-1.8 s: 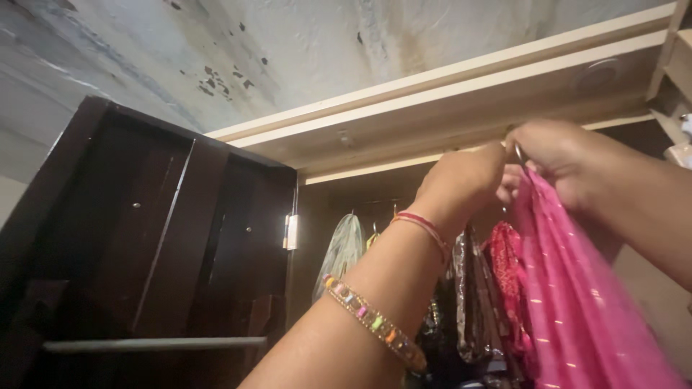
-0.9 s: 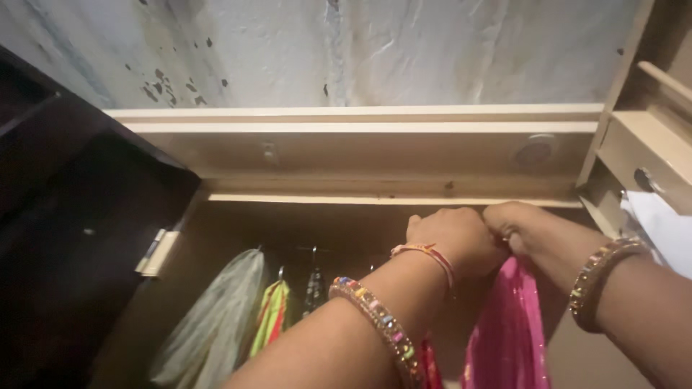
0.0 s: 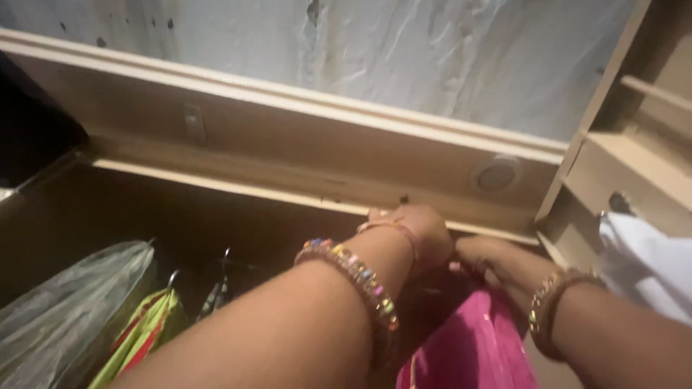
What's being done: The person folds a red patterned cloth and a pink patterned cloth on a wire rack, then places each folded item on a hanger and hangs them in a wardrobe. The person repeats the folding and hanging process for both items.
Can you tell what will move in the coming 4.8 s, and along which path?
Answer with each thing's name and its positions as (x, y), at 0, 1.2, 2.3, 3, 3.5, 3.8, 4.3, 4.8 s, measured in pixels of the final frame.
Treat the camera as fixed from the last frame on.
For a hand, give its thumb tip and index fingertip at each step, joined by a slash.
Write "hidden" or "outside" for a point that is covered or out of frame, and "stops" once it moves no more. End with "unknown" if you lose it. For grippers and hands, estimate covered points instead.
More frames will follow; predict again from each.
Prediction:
pink patterned cloth with metal hanger: (476, 346) (446, 371) (456, 361) outside outside outside hidden hidden
left hand: (435, 258)/(428, 254) (438, 282)/(429, 280) (428, 291)/(421, 286) (414, 310)/(406, 302) (389, 319)/(380, 303) (367, 304)/(354, 294) (313, 258)/(301, 258) (294, 202)/(277, 194)
right hand: (460, 253)/(461, 263) (421, 262)/(423, 270) (417, 288)/(423, 294) (414, 287)/(439, 289) (400, 279)/(414, 273) (373, 273)/(373, 273) (326, 243)/(320, 243) (294, 191)/(291, 193)

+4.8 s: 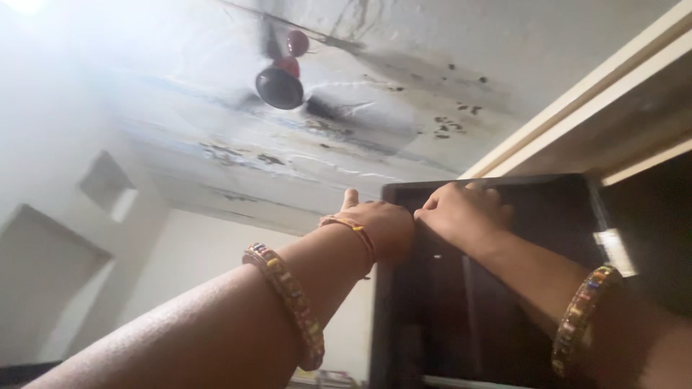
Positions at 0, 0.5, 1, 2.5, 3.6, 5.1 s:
left hand: (398, 250)/(399, 243) (304, 227)/(300, 228) (230, 224)/(220, 223) (137, 272)/(87, 265) outside unknown
right hand: (417, 217)/(427, 210) (342, 208)/(347, 207) (276, 198)/(282, 198) (180, 262)/(187, 262) outside unknown

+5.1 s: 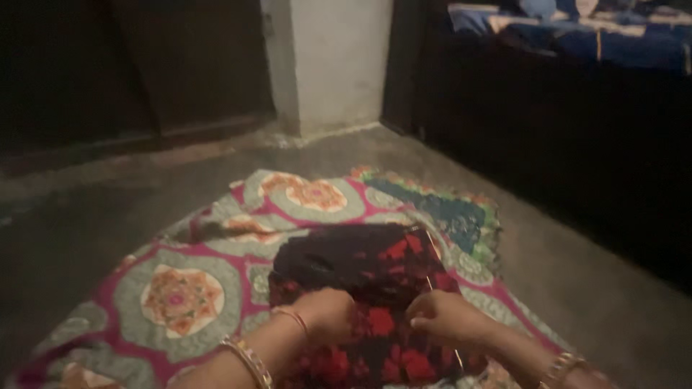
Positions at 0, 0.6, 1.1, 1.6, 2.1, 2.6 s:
red and black floral cloth: (368, 300) (382, 287) (376, 263) stops
left hand: (351, 335)/(346, 329) (363, 315)/(368, 310) (359, 287)/(361, 264) (339, 279)/(333, 253) (375, 302)/(372, 279) (333, 298)/(328, 275)
right hand: (416, 323)/(411, 315) (380, 330)/(370, 304) (388, 267)/(381, 251) (408, 281)/(414, 256) (375, 305)/(379, 281) (414, 303)/(422, 279)

